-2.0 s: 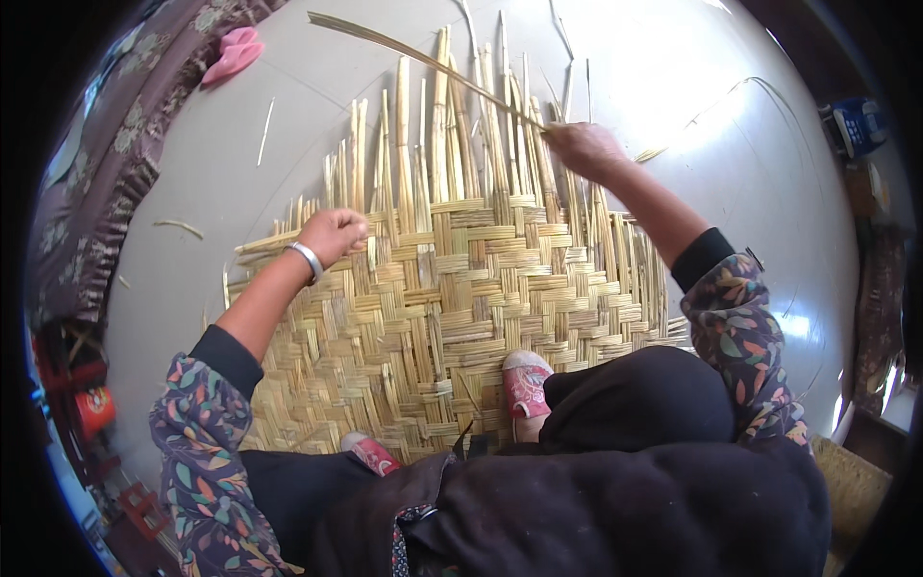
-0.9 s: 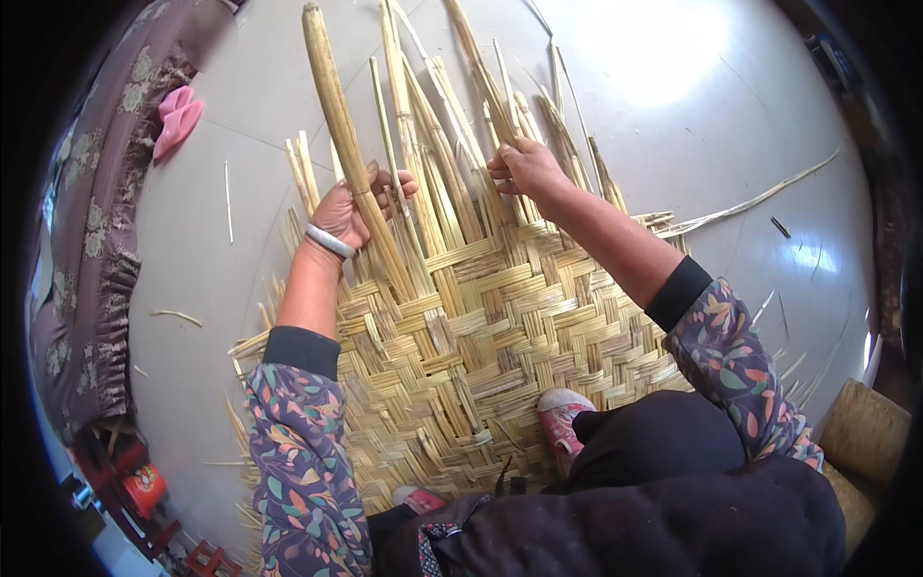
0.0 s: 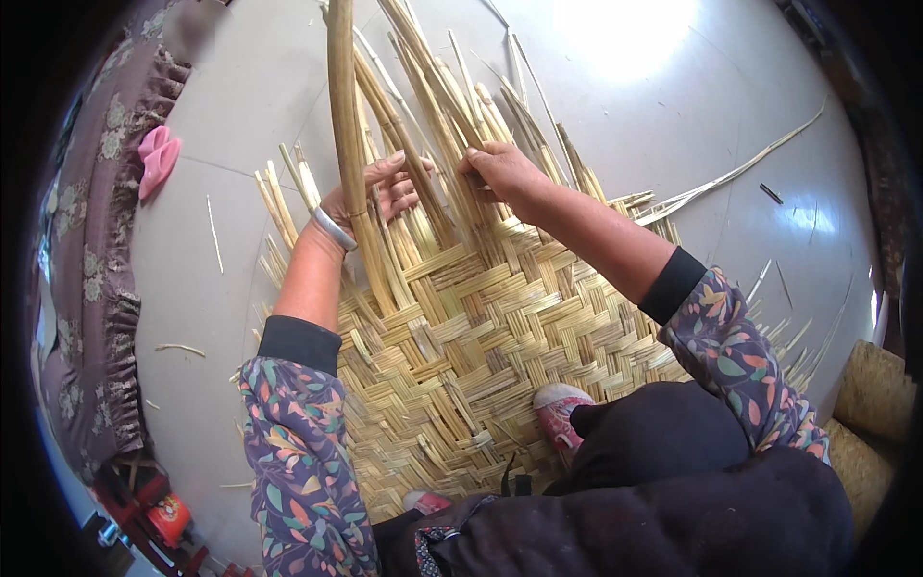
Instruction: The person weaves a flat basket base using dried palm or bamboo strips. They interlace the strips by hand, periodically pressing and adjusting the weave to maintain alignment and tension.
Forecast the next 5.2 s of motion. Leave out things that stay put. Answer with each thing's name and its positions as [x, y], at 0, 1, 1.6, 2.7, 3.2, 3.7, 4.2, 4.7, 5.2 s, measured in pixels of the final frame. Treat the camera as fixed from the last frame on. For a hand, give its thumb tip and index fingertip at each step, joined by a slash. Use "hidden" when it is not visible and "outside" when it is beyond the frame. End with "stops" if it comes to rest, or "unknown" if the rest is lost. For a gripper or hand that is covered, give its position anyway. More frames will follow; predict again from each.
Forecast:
long flat bamboo strip: [477, 144] [480, 140] [481, 138] [451, 175] [454, 177] [465, 194] [465, 225] [430, 244] [426, 247]
left hand: [398, 153]/[426, 159] [434, 173]/[434, 171] [425, 170]/[435, 160] [416, 161]/[419, 149] [310, 180]/[323, 172] [306, 247]/[307, 246] [321, 286]/[317, 292] [271, 315]/[282, 303] [269, 297]/[291, 286]
right hand: [468, 156]/[460, 173] [471, 150]/[467, 166] [474, 142]/[465, 164] [456, 179]/[453, 195] [455, 182]/[462, 200] [481, 188]/[493, 192] [483, 217]/[495, 217] [412, 239]/[421, 235] [347, 296]/[356, 282]

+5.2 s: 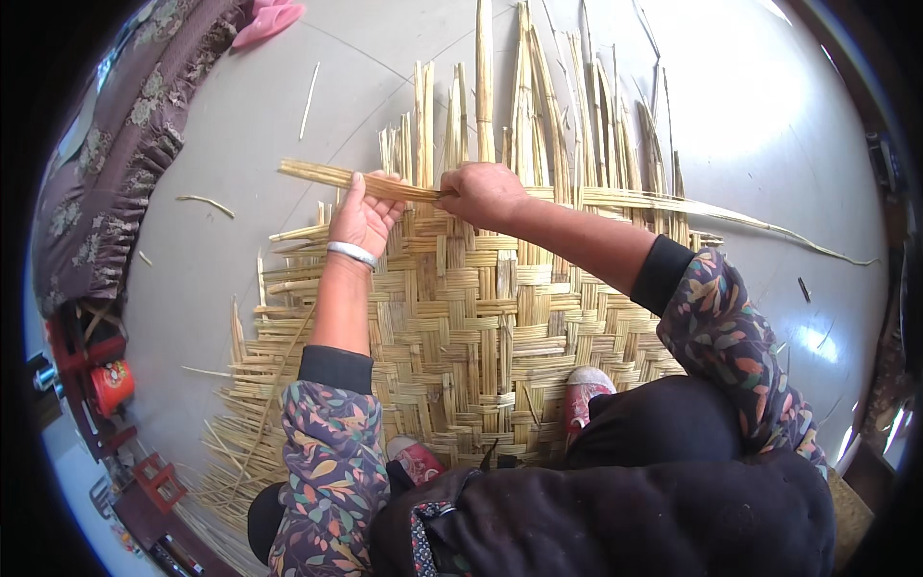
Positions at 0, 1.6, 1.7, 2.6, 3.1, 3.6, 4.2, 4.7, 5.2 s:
left hand: [356, 173]/[382, 174] [441, 187]/[439, 181] [440, 188]/[437, 181] [373, 201]/[370, 197] [400, 197]/[370, 199] [407, 192]/[377, 197] [405, 200]/[383, 204] [435, 222]/[422, 194] [468, 259]/[471, 222]
right hand: [442, 205]/[452, 198] [452, 194]/[456, 189] [452, 195]/[453, 190] [553, 156]/[548, 155] [593, 185]/[619, 197] [596, 181]/[616, 182] [586, 194]/[598, 195] stops

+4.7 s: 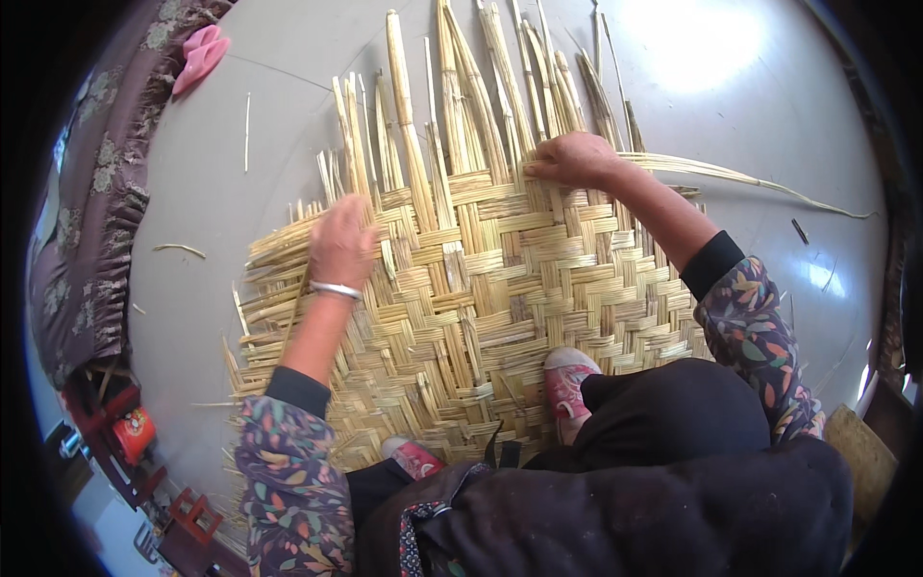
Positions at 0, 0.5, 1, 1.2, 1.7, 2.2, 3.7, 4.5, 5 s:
long flat bamboo strip: [487, 179] [489, 179] [553, 164] [574, 164] [615, 156] [608, 166] [607, 165] [568, 168] [539, 128]
left hand: [382, 227]/[364, 202] [423, 256]/[417, 220] [428, 245]/[406, 206] [418, 221]/[402, 199] [606, 153]/[599, 158] [598, 162]/[589, 168] [598, 165]/[591, 168] [567, 176]/[557, 172] [549, 147]/[536, 145]
right hand: [528, 171]/[542, 168] [529, 171]/[544, 166] [579, 168]/[576, 167] [626, 165]/[614, 169] [643, 152]/[623, 152] [639, 155]/[624, 157] [662, 157]/[642, 155] [596, 263]/[575, 301] [563, 83]/[553, 101]

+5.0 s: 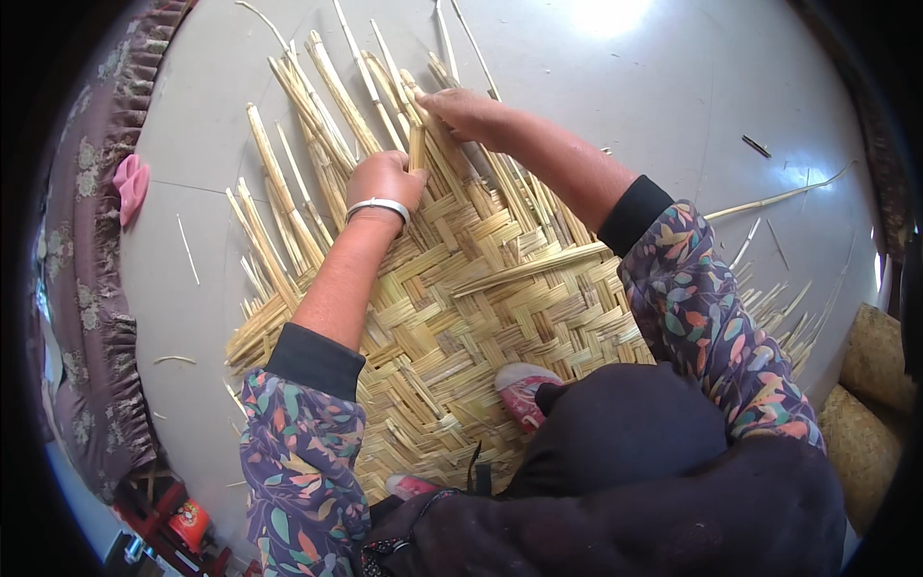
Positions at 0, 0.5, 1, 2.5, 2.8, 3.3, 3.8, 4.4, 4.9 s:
long flat bamboo strip: [415, 156] [404, 210] [354, 247] stops
left hand: [424, 175]/[415, 176] [414, 171]/[408, 178] [389, 180]/[383, 168] [338, 195]/[312, 177] [343, 188]/[332, 185] [336, 195]/[329, 198] [352, 181]/[346, 179] [348, 182]/[348, 187] [356, 202]/[356, 199]
right hand: [418, 102]/[423, 120] [411, 114]/[421, 135] [415, 131]/[430, 133] [357, 180]/[373, 165] [353, 198]/[368, 195] [354, 201]/[358, 199] [358, 201]/[354, 200] [378, 222]/[372, 163] [381, 222]/[375, 167]

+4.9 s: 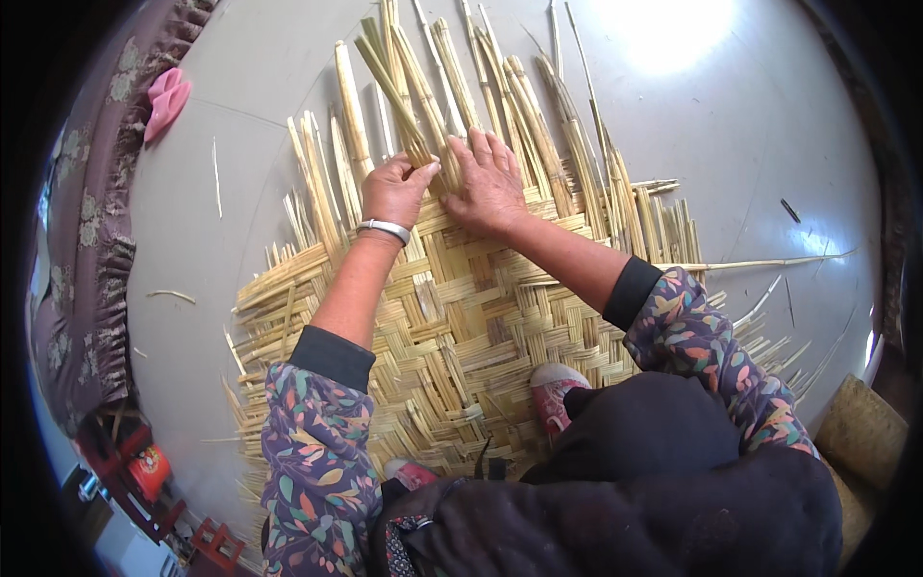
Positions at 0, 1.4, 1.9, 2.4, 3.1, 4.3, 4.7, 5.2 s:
short flat bamboo strip: [401, 113] [465, 286] [453, 287] [432, 260] [438, 276] [446, 264] [447, 243] [452, 226]
left hand: [434, 167]/[432, 164] [454, 297]/[452, 299] [461, 332]/[470, 339] [428, 317]/[433, 321] [443, 334]/[442, 327] [457, 319]/[453, 313] [429, 291]/[430, 276] [430, 289]/[433, 272]
right hand: [449, 194]/[458, 138] [450, 299]/[472, 312] [445, 308]/[457, 311] [424, 303]/[437, 305] [432, 302]/[437, 309] [442, 292]/[449, 295] [443, 267]/[447, 259] [447, 245]/[447, 235]

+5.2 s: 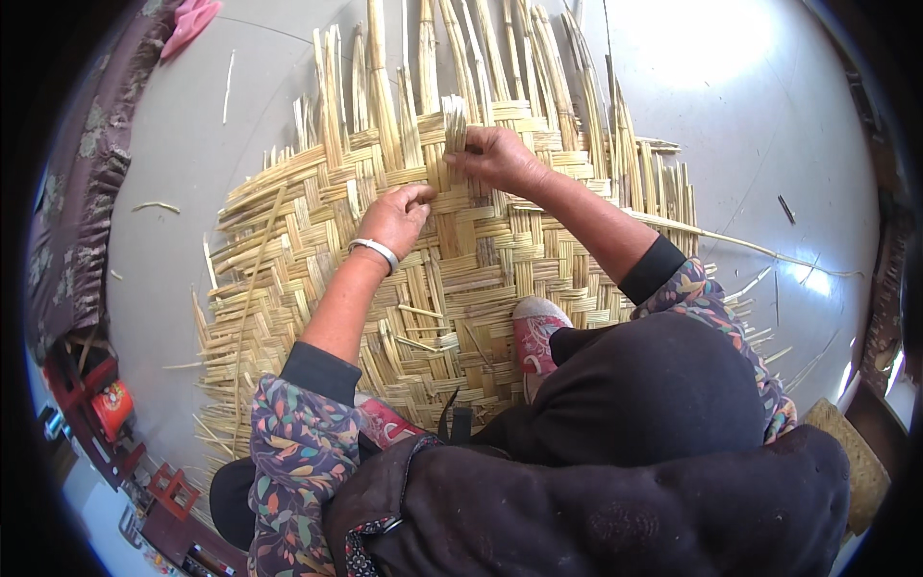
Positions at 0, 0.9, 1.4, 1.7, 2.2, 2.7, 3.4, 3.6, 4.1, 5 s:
short flat bamboo strip: [454, 147] [442, 137] [448, 138] [441, 138] [432, 144] [432, 147] stops
left hand: [422, 209]/[427, 194] [443, 147]/[434, 135] [447, 138]/[445, 134] [437, 135]/[436, 133] [430, 149]/[430, 149] [432, 149]/[429, 152] [432, 183]/[430, 181] [431, 182]/[427, 183] [431, 180]/[426, 178] [444, 224]/[418, 231]
right hand: [447, 163]/[448, 157] [445, 174]/[448, 168] [443, 173]/[449, 170] [433, 168]/[439, 168] [433, 177]/[434, 174] [433, 159]/[443, 161] [429, 172]/[443, 172] [430, 174]/[444, 173] [433, 176]/[443, 172] [442, 177]/[448, 179]

